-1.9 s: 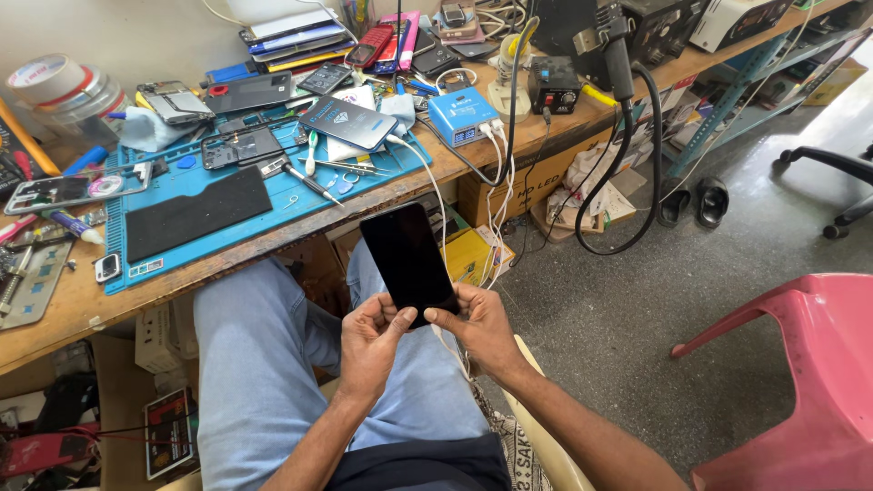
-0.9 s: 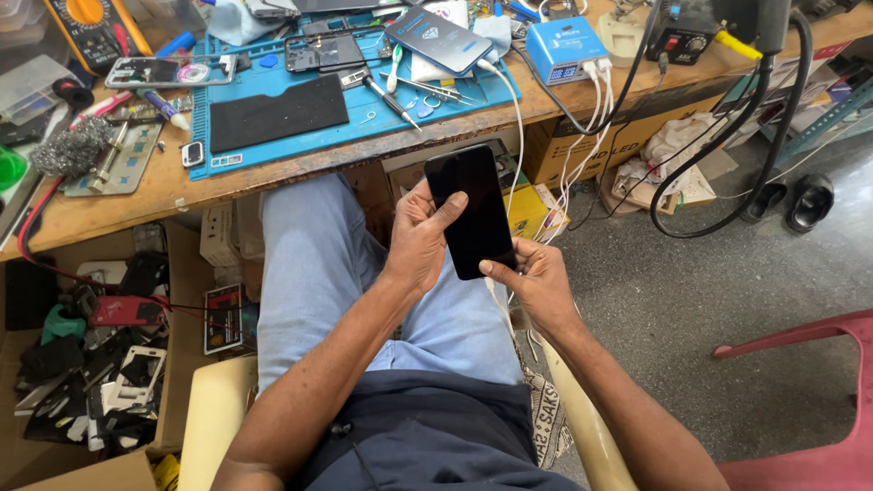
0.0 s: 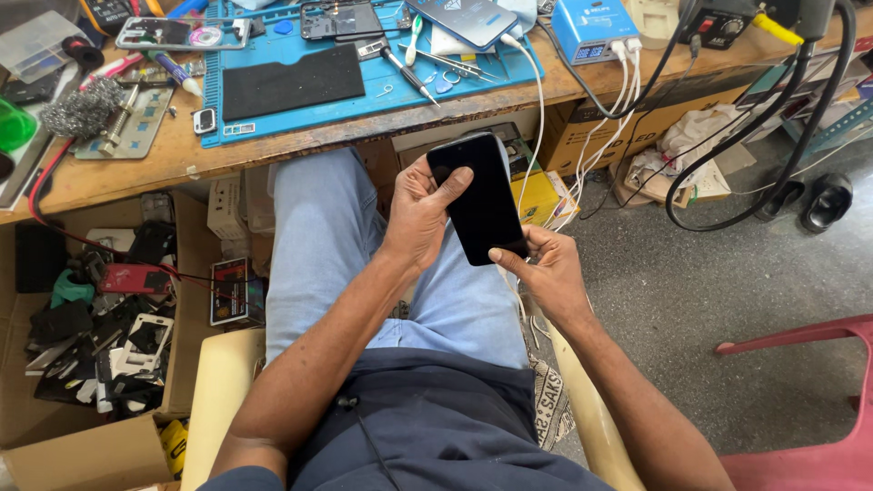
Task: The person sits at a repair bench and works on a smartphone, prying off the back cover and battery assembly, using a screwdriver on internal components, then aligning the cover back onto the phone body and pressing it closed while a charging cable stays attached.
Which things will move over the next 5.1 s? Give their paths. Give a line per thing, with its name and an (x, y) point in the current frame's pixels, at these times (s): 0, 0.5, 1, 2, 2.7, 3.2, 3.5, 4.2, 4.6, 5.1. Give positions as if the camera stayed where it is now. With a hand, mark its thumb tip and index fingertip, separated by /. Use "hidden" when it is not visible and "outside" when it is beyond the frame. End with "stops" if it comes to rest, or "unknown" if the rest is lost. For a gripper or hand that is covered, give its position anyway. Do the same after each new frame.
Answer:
black smartphone with open back: (477, 199) (476, 221) (477, 229) (456, 253) (449, 262) (449, 264) (449, 266) (432, 302) (434, 299) (435, 310)
white charging cable: (516, 296) (522, 283) (517, 301) (547, 214) (532, 216) (528, 215) (541, 211) (532, 229) (525, 223) (524, 233)
left hand: (469, 174)/(471, 153) (418, 221)/(438, 214) (432, 242)/(443, 233) (458, 250)/(458, 207) (428, 276)/(419, 258) (418, 282)/(418, 267) (421, 292)/(426, 278) (472, 235)/(476, 250) (467, 233)/(470, 247) (472, 240)/(475, 252)
right hand: (492, 255)/(492, 242) (543, 235)/(525, 218) (543, 231)/(525, 220) (529, 242)/(510, 240) (517, 243)/(503, 245) (510, 242)/(498, 244) (508, 245)/(497, 247) (488, 275)/(475, 273) (485, 264)/(474, 264) (484, 268)/(475, 263)

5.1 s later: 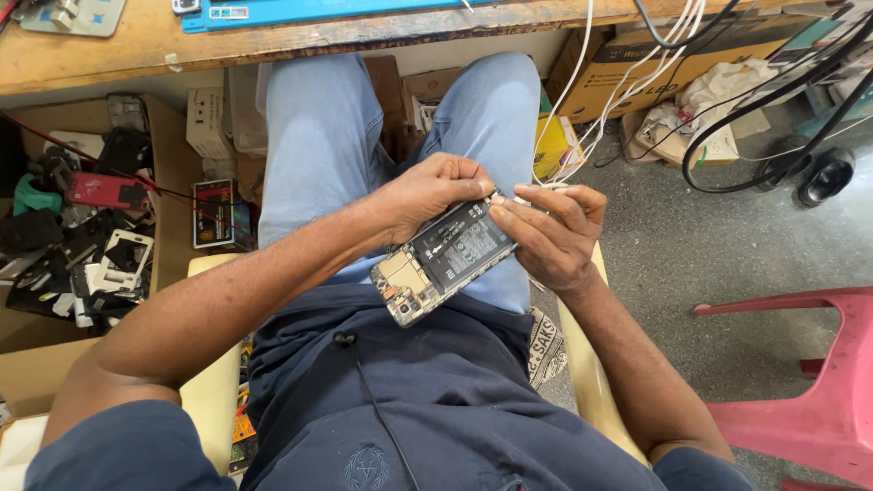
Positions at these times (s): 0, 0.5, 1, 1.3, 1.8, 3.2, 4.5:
black smartphone with open back: (445, 259) (436, 249) (551, 114) (530, 119) (529, 118) (511, 122) (431, 18)
white charging cable: (552, 184) (590, 171) (546, 249) (540, 250) (535, 240) (537, 239) (555, 169)
left hand: (491, 186)/(492, 200) (482, 179)/(493, 206) (526, 176)/(525, 158) (520, 179)/(518, 167) (511, 185)/(513, 169) (501, 185)/(506, 168) (462, 95)/(457, 69)
right hand: (504, 219)/(496, 212) (515, 216)/(503, 205) (529, 184)/(535, 164) (516, 187)/(519, 171) (517, 185)/(522, 154) (523, 183)/(525, 164) (556, 172)/(553, 153)

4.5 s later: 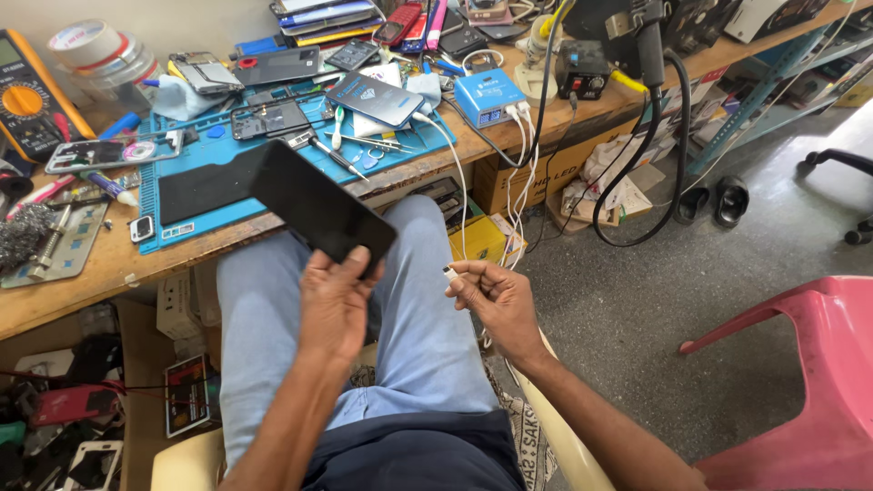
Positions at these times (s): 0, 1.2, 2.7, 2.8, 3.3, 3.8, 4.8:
black smartphone with open back: (322, 206) (352, 226) (378, 237) (379, 242) (392, 237) (415, 253) (418, 263)
white charging cable: (456, 280) (460, 271) (442, 292) (442, 294) (465, 330) (466, 337) (469, 348)
left hand: (360, 249)/(352, 232) (382, 266)/(374, 249) (411, 277)/(403, 264) (413, 278)/(402, 260) (421, 285)/(415, 267) (435, 299)/(434, 285) (400, 232)/(403, 224)
right hand: (456, 282)/(450, 267) (457, 282)/(456, 265) (441, 305)/(445, 290) (440, 299)/(443, 289) (445, 294)/(452, 263) (441, 309)/(438, 295) (442, 308)/(441, 303)

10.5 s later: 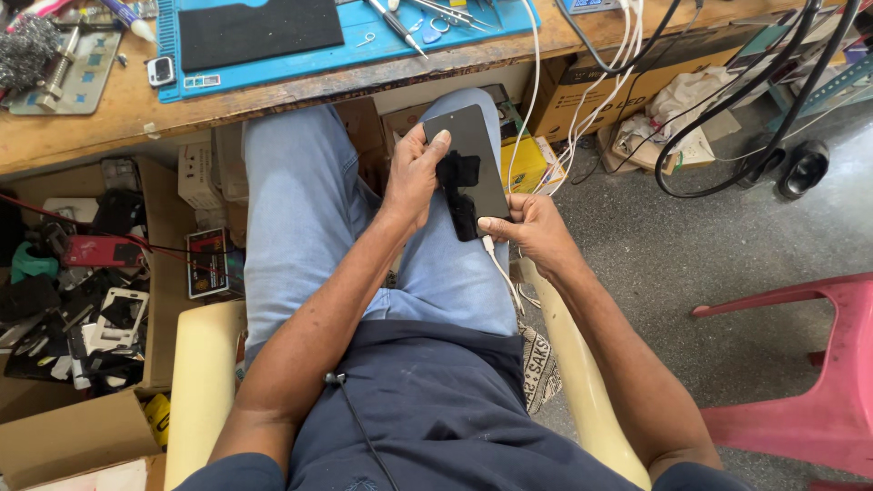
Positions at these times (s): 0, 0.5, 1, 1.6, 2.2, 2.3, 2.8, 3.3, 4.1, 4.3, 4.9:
black smartphone with open back: (467, 172) (466, 173) (466, 173) (466, 175) (465, 175) (465, 175) (465, 175) (465, 173) (491, 164) stops
white charging cable: (507, 278) (508, 278) (507, 279) (506, 275) (505, 276) (504, 275) (503, 276) (505, 273) (535, 253) (536, 251) (527, 256)
left hand: (456, 114)/(470, 108) (457, 115)/(469, 118) (456, 114)/(470, 113) (451, 123)/(465, 115) (451, 122)/(467, 117) (450, 122)/(465, 118) (454, 120)/(467, 114) (456, 118)/(466, 111) (477, 124)/(483, 113) (480, 118)/(487, 109) (472, 118)/(479, 114)
right hand: (481, 225)/(481, 215) (482, 225)/(481, 216) (481, 224)/(481, 216) (478, 222)/(478, 216) (478, 222)/(477, 215) (477, 222)/(476, 215) (477, 224)/(477, 218) (475, 224)/(475, 218) (499, 212)/(496, 205) stops

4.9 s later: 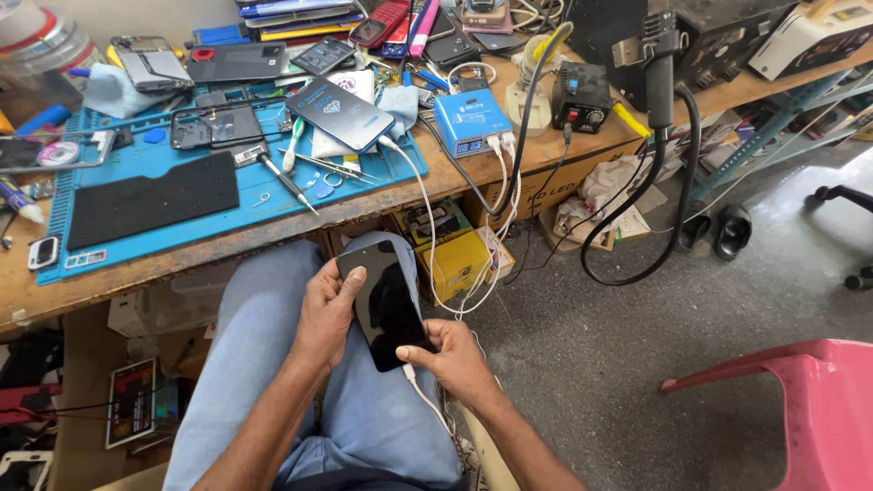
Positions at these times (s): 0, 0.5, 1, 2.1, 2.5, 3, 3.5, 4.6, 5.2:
black smartphone with open back: (386, 306) (382, 305) (384, 305) (384, 305) (380, 306) (381, 306) (382, 304) (352, 286) (74, 181)
white charging cable: (432, 404) (428, 405) (428, 405) (430, 405) (427, 406) (428, 407) (429, 406) (397, 372) (338, 314)
left hand: (362, 269)/(372, 261) (358, 269)/(368, 264) (360, 268)/(370, 264) (364, 265)/(374, 257) (360, 267)/(371, 259) (360, 269)/(370, 264) (360, 268)/(371, 262) (297, 269)/(307, 246) outside
right hand: (400, 354)/(399, 344) (396, 353)/(396, 344) (397, 352)/(396, 342) (398, 352)/(397, 342) (395, 353)/(395, 344) (395, 353)/(398, 346) (396, 352)/(398, 344) (385, 341)/(400, 313) (155, 166)/(160, 168)

